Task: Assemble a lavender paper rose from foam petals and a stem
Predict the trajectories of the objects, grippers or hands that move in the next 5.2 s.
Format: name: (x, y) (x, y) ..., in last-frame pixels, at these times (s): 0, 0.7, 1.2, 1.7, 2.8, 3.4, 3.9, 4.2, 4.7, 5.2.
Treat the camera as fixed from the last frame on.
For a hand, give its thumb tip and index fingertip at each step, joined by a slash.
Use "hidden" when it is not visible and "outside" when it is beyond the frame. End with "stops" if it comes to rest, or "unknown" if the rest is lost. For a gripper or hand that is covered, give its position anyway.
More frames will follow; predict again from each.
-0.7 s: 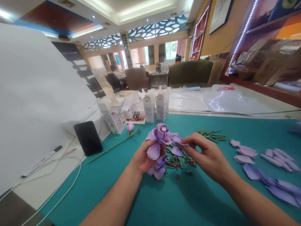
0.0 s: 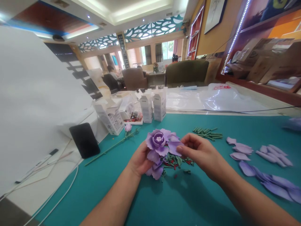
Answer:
lavender rose head: (158, 141) (157, 145) (158, 146) (159, 148) (152, 143) (148, 142) (149, 143) (150, 143) (151, 143) (154, 147)
lavender foam petal: (174, 148) (172, 150) (171, 150) (171, 151) (167, 145) (161, 141) (163, 143) (164, 144) (164, 144) (168, 149)
lavender foam petal: (174, 151) (174, 151) (174, 151) (174, 151) (174, 151) (173, 150) (171, 150) (172, 151) (171, 154) (184, 144)
left hand: (156, 138)/(158, 141) (157, 137)/(159, 139) (158, 138)/(161, 140) (161, 140)/(163, 141) (153, 135)/(152, 138) (146, 133)/(148, 135) (148, 134)/(148, 137) (149, 134)/(149, 137) (149, 133)/(149, 137) (152, 137)/(153, 139)
right hand: (175, 147)/(180, 148) (172, 147)/(177, 151) (172, 147)/(177, 150) (172, 149)/(177, 151) (177, 141)/(176, 144) (177, 152)/(174, 153) (175, 153)/(174, 155) (174, 153)/(173, 154) (179, 153)/(172, 148) (180, 145)/(180, 146)

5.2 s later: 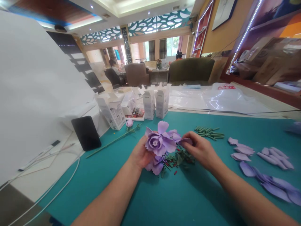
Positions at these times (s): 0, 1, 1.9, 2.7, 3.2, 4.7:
lavender rose head: (156, 143) (163, 148) (166, 150) (169, 151) (174, 153) (167, 142)
lavender foam petal: (185, 142) (181, 141) (179, 147) (178, 147) (177, 136) hidden
left hand: (154, 133)/(155, 135) (163, 137)/(162, 137) (165, 139)/(163, 139) (166, 140)/(164, 140) (170, 142)/(169, 144) (160, 131)/(165, 139)
right hand: (182, 142)/(182, 143) (184, 138)/(183, 141) (181, 142)/(183, 148) (180, 144)/(182, 150) (184, 134)/(180, 132) (177, 150)/(174, 146)

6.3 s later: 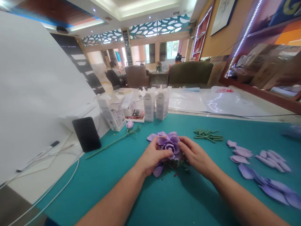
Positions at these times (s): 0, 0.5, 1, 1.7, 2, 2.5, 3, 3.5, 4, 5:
lavender rose head: (169, 147) (169, 148) (171, 150) (173, 153) (170, 149) (168, 147) (170, 146) (171, 146) (171, 145) (170, 143)
left hand: (176, 152)/(169, 138) (172, 145)/(168, 140) (177, 152)/(169, 140) (180, 160)/(173, 143) (174, 150)/(170, 141) (168, 140)/(168, 140) (172, 146)/(169, 140) (169, 142)/(169, 141) (167, 140)/(168, 141) (170, 152)/(171, 132)
right hand: (177, 142)/(172, 142) (176, 141)/(171, 141) (175, 142)/(172, 142) (173, 145)/(173, 141) (175, 141)/(173, 140) (169, 153)/(169, 141) (168, 153)/(169, 141) (172, 144)/(169, 139) (178, 138)/(173, 139) (181, 137)/(166, 142)

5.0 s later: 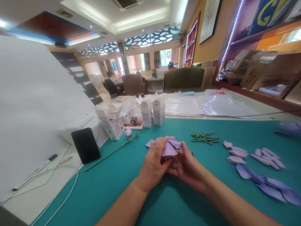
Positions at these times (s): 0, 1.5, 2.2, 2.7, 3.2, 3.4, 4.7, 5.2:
lavender rose head: (168, 148) (181, 145) (180, 150) (180, 151) (180, 151) (180, 151) (182, 143) (182, 143)
green stem with pink bud: (113, 151) (101, 162) (124, 146) (123, 145) (123, 146) (123, 146) (126, 156) (127, 156)
left hand: (169, 158)/(168, 138) (138, 137)/(135, 134) (160, 144)/(156, 149) (158, 150)/(158, 154) (157, 150)/(158, 154) (158, 149)/(158, 154) (164, 150)/(162, 154) (164, 150)/(163, 155)
right hand: (178, 142)/(164, 147) (188, 135)/(181, 138) (185, 137)/(180, 143) unknown

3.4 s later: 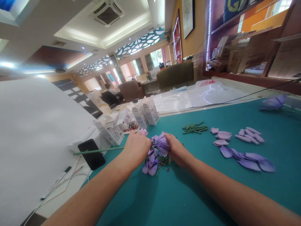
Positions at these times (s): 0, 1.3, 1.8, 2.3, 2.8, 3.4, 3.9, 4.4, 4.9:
lavender rose head: (163, 144) (165, 137) (165, 137) (165, 138) (165, 133) (135, 92) (124, 90) (124, 101) (122, 113)
green stem with pink bud: (114, 148) (117, 156) (118, 155) (120, 156) (122, 158) (133, 142) (148, 141) (150, 139) (150, 137)
left hand: (144, 146)/(145, 150) (149, 146)/(150, 149) (149, 146)/(150, 150) (150, 147)/(152, 150) (151, 142)/(150, 146) (138, 116)/(141, 119) (121, 110)/(134, 114) (132, 124)/(135, 120) (136, 130)/(136, 129)
right hand: (163, 136)/(160, 135) (164, 134)/(163, 130) (164, 135)/(164, 131) (163, 136)/(164, 131) (163, 131)/(165, 124) (158, 137)/(155, 142) (148, 150)/(149, 157) (151, 150)/(152, 156) (156, 147)/(158, 153)

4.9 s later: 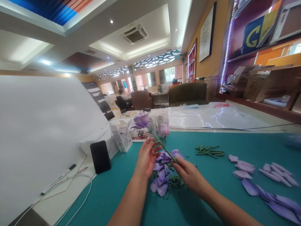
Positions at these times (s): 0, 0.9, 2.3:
lavender rose head: (142, 121) (142, 128) (155, 117)
green stem with pink bud: (167, 151) (168, 154) (185, 147)
left hand: (154, 141)/(153, 139) (159, 148)/(158, 147) (160, 147)/(160, 144)
right hand: (172, 164)/(172, 170) (174, 164)/(177, 170) (186, 150)/(184, 155)

